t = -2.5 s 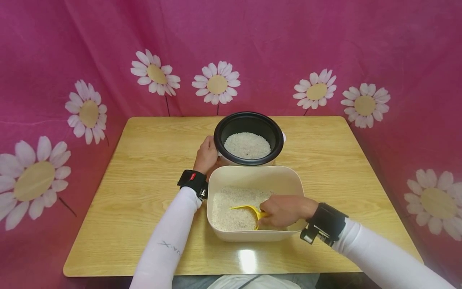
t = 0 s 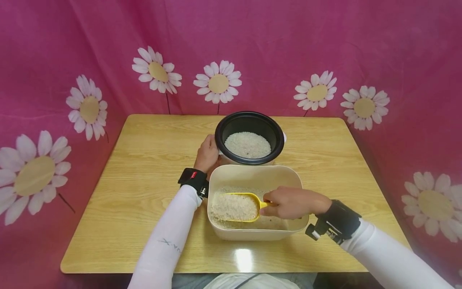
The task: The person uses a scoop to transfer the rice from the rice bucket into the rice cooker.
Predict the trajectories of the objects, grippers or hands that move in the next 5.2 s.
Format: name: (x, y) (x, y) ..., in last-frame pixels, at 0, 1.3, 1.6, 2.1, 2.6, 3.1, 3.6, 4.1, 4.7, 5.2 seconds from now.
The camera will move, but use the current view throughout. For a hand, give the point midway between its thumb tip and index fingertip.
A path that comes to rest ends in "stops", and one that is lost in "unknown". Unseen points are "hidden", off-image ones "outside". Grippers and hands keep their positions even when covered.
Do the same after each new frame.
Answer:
yellow plastic scoop: (250, 206) (257, 200) (257, 200) (257, 198) (257, 198) (258, 197) (258, 196) (259, 193) (260, 184) (265, 171)
right hand: (267, 211) (274, 208) (274, 207) (274, 206) (274, 206) (275, 206) (275, 206) (275, 203) (276, 196) (277, 184)

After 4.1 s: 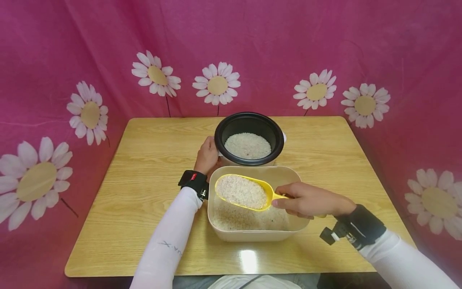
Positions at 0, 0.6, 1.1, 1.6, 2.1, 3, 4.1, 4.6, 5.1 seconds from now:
yellow plastic scoop: (258, 194) (259, 185) (264, 171) (264, 157) (262, 146) (263, 137) (265, 135) stops
right hand: (275, 204) (275, 197) (276, 185) (277, 172) (274, 162) (273, 153) (275, 150) (276, 148) (278, 146)

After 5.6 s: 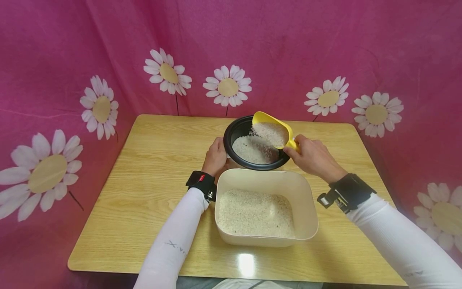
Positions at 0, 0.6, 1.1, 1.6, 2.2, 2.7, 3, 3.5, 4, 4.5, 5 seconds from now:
yellow plastic scoop: (280, 135) (282, 133) (284, 129) (285, 127) (280, 134) (267, 155) (262, 173) (264, 188) (260, 185) (255, 187) (251, 189)
right hand: (290, 150) (294, 146) (296, 143) (297, 141) (293, 148) (283, 167) (279, 183) (283, 196) (278, 195) (275, 189) (273, 189)

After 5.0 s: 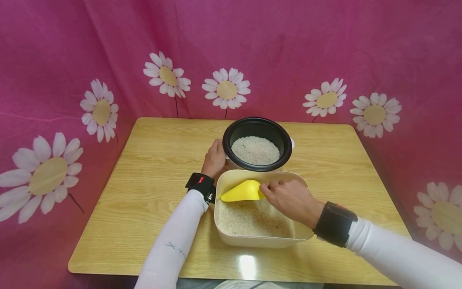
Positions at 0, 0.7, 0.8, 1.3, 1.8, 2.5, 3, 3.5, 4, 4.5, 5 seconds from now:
yellow plastic scoop: (250, 190) (252, 192) (252, 193) (252, 195) (253, 197) (253, 198) (253, 201) (255, 204) (256, 207) (256, 212) (256, 215)
right hand: (272, 190) (272, 196) (271, 196) (269, 202) (268, 206) (267, 207) (267, 209) (266, 212) (265, 216) (266, 219) (266, 221)

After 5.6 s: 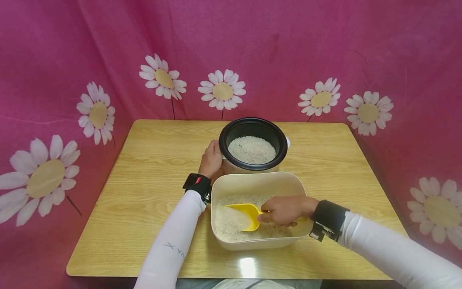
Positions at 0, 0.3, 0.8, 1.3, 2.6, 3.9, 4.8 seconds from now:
yellow plastic scoop: (251, 216) (249, 213) (249, 211) (251, 206) (260, 193) (265, 155) (259, 142)
right hand: (263, 219) (263, 217) (265, 215) (267, 213) (275, 206) (273, 172) (268, 159)

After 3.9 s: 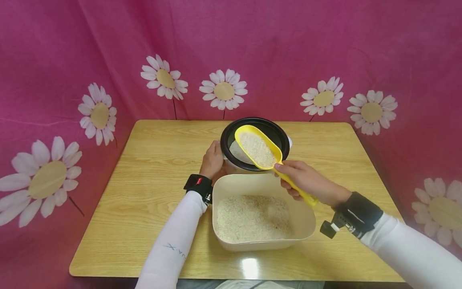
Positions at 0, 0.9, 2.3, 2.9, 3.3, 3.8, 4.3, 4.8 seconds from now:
yellow plastic scoop: (267, 156) (261, 143) (263, 139) (264, 136) (266, 133) (270, 130) (272, 130) (274, 130)
right hand: (275, 172) (270, 160) (273, 156) (275, 152) (276, 149) (279, 145) (283, 145) (285, 144)

